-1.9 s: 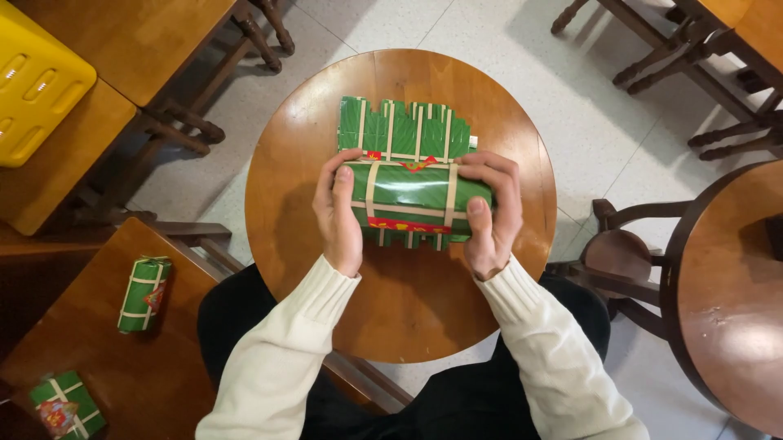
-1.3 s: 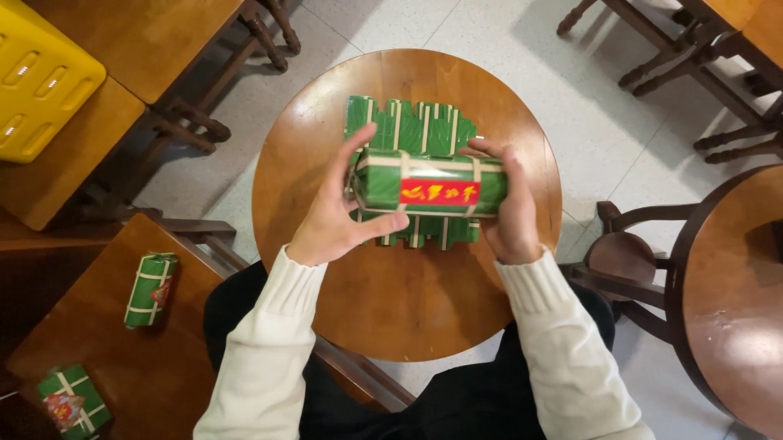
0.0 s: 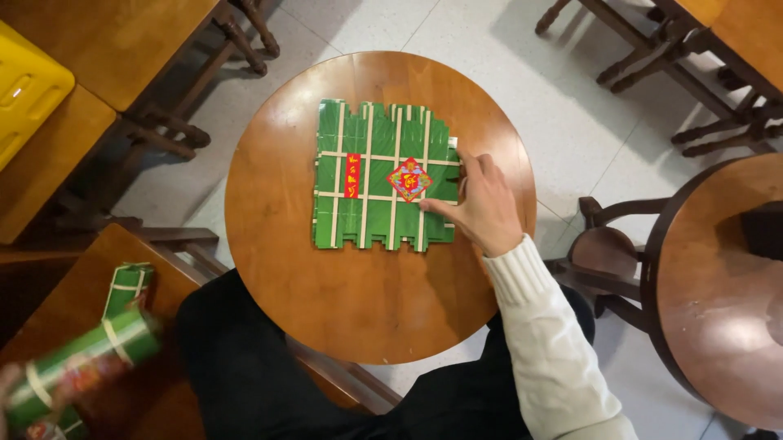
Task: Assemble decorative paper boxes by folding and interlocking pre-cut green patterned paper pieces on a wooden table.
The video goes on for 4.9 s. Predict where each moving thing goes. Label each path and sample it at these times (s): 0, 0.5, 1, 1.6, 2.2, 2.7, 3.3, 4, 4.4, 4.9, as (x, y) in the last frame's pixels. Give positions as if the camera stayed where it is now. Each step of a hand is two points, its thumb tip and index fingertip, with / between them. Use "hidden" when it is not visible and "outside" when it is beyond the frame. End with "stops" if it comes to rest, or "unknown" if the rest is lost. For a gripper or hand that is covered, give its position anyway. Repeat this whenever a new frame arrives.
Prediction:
green cylindrical paper box with red label: (250, 283) (111, 411) stops
pre-cut green paper sheet with white back: (387, 176) (399, 171) (391, 116) (391, 136) (394, 137) (393, 137) (392, 136) (387, 127) (428, 159) (403, 133)
right hand: (419, 207)/(459, 154) (440, 190)/(476, 144) (472, 142)/(471, 143) (427, 197)/(420, 195) (406, 196)/(417, 186) (414, 200)/(420, 184) (415, 199)/(416, 186) (402, 187)/(408, 175) (464, 151)/(490, 103) (419, 185)/(409, 182)

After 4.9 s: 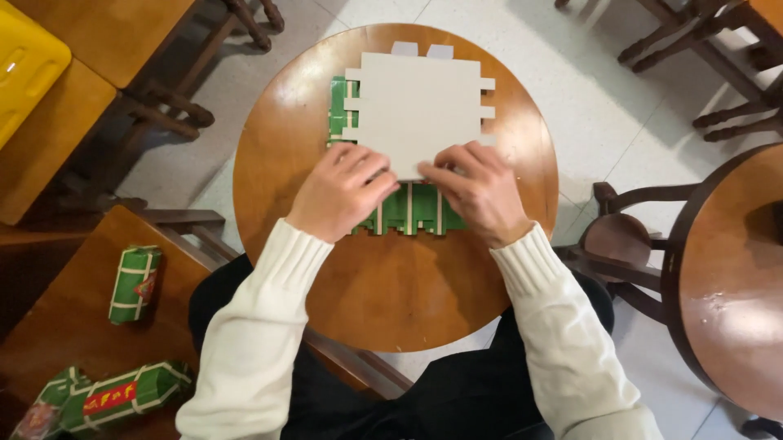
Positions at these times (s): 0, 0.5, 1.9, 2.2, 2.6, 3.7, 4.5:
pre-cut green paper sheet with white back: (418, 116) (400, 130) (391, 121) (388, 127) (388, 129) stops
left hand: (396, 180)/(390, 182) (386, 194)/(377, 197) (424, 198)/(427, 170) (421, 189)/(410, 195) (423, 191)/(410, 197) (326, 195)/(328, 199) (351, 176)/(305, 204)
right hand: (434, 171)/(423, 169) (437, 194)/(436, 187) (452, 193)/(442, 179) (455, 194)/(444, 188) (452, 180)/(443, 178) (429, 197)/(434, 194) (427, 196)/(436, 194)

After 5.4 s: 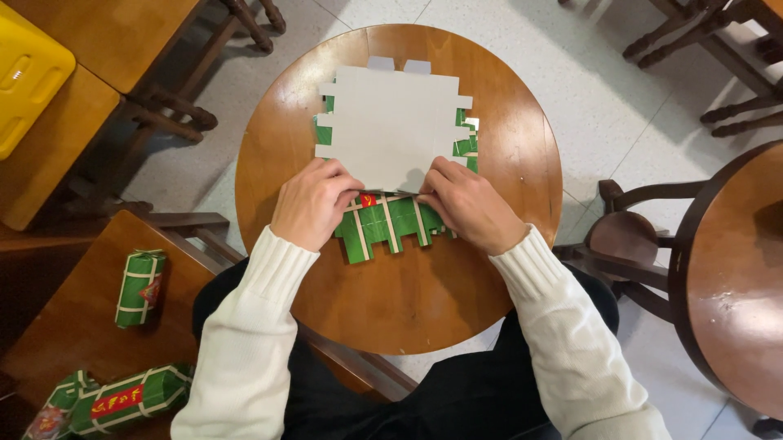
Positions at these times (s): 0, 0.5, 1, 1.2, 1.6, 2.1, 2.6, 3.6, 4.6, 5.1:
pre-cut green paper sheet with white back: (394, 130) (382, 129) (392, 117) (400, 121) (426, 167) (424, 152) (423, 150) (424, 151) (423, 149) (405, 149)
left hand: (356, 190)/(358, 193) (382, 188)/(371, 194) (387, 177)/(387, 185) (375, 162)/(378, 172) (351, 169)/(362, 178) (375, 195)/(379, 187) (386, 189)/(385, 173) (383, 197)/(384, 180) (391, 190)/(389, 183) (364, 182)/(376, 173)
right hand: (422, 195)/(432, 195) (421, 193)/(429, 190) (409, 195)/(411, 175) (474, 160)/(448, 139) (396, 237)/(398, 195) (398, 201)/(398, 196) (401, 190)/(404, 181) (395, 195)/(408, 192) (404, 195)/(407, 183) (393, 223)/(406, 189)

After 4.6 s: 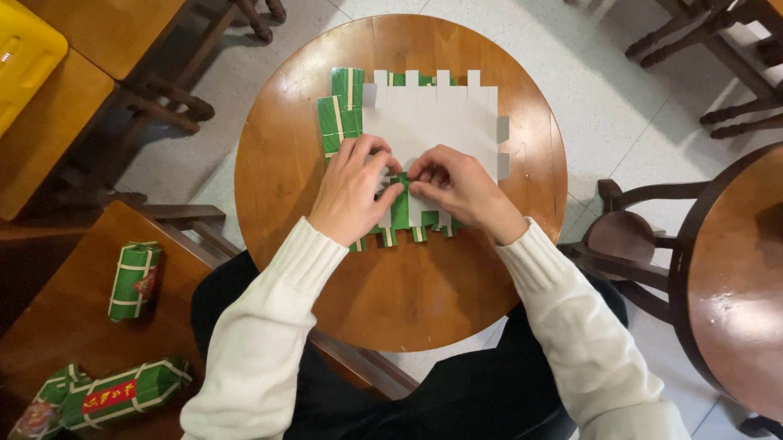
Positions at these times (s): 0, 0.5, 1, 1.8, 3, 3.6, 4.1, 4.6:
pre-cut green paper sheet with white back: (431, 144) (413, 144) (397, 140) (397, 141) (393, 129) (376, 141) (381, 147) (384, 148)
left hand: (398, 185)/(395, 178) (371, 176)/(383, 167) (395, 204)/(390, 187) (395, 186)/(389, 173) (390, 177)/(388, 173) (374, 190)/(373, 187) (404, 192)/(394, 183) (401, 194)/(394, 193)
right hand: (410, 191)/(414, 178) (399, 219)/(413, 184) (410, 186)/(413, 188) (406, 182)/(413, 179) (422, 191)/(424, 176) (412, 202)/(412, 188) (414, 184)/(420, 175) (413, 193)/(419, 184)

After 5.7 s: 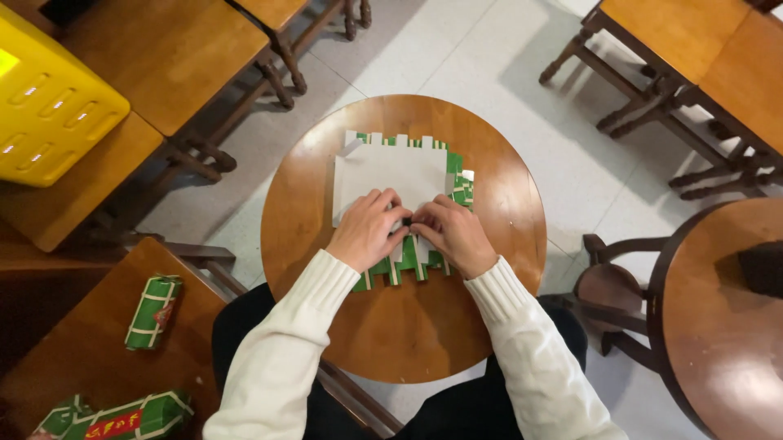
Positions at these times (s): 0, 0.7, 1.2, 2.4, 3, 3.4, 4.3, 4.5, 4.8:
pre-cut green paper sheet with white back: (391, 189) (391, 189) (384, 192) (388, 192) (386, 191) (387, 189) (388, 187) (395, 159) (433, 213)
left hand: (405, 230)/(406, 220) (409, 230)/(411, 217) (414, 231)/(416, 222) (427, 236)/(422, 221) (432, 232)/(429, 222) (431, 233)/(423, 229) (397, 230)/(398, 226) (398, 202)/(400, 201) (395, 230)/(394, 223)
right hand: (414, 230)/(415, 222) (418, 230)/(418, 222) (429, 253)/(430, 229) (435, 226)/(441, 220) (442, 236)/(445, 213) (441, 228)/(443, 218) (440, 225)/(448, 213) (487, 184)/(489, 163) (463, 199)/(514, 134)

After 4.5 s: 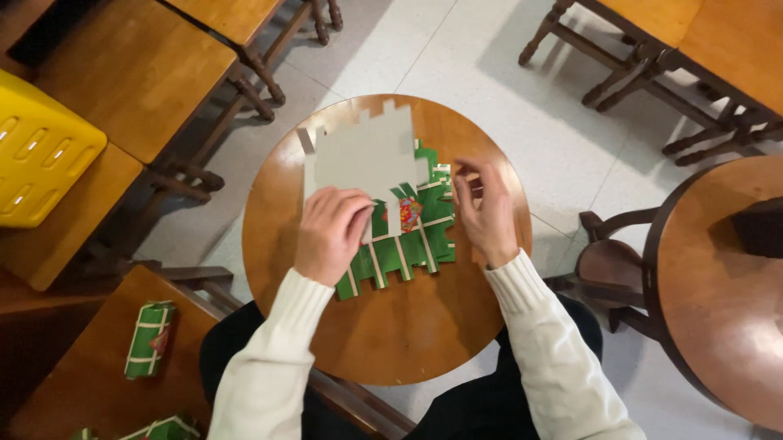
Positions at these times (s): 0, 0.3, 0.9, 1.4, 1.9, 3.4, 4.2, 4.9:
pre-cut green paper sheet with white back: (361, 165) (402, 215) (419, 182) (414, 192) (418, 192) (414, 194) (413, 189) (395, 193)
left hand: (370, 208)/(371, 206) (365, 237)/(362, 231) (371, 227)/(374, 225) (375, 228)/(369, 222) (370, 227)/(368, 226) (391, 228)/(387, 215) (400, 232)/(394, 213) (377, 232)/(375, 230)
right hand: (459, 179)/(459, 158) (432, 198)/(475, 127) (430, 224)/(420, 217) (387, 228)/(385, 220) (380, 223)/(386, 217) (391, 219)/(404, 216) (406, 220)/(407, 212) (410, 228)/(411, 228)

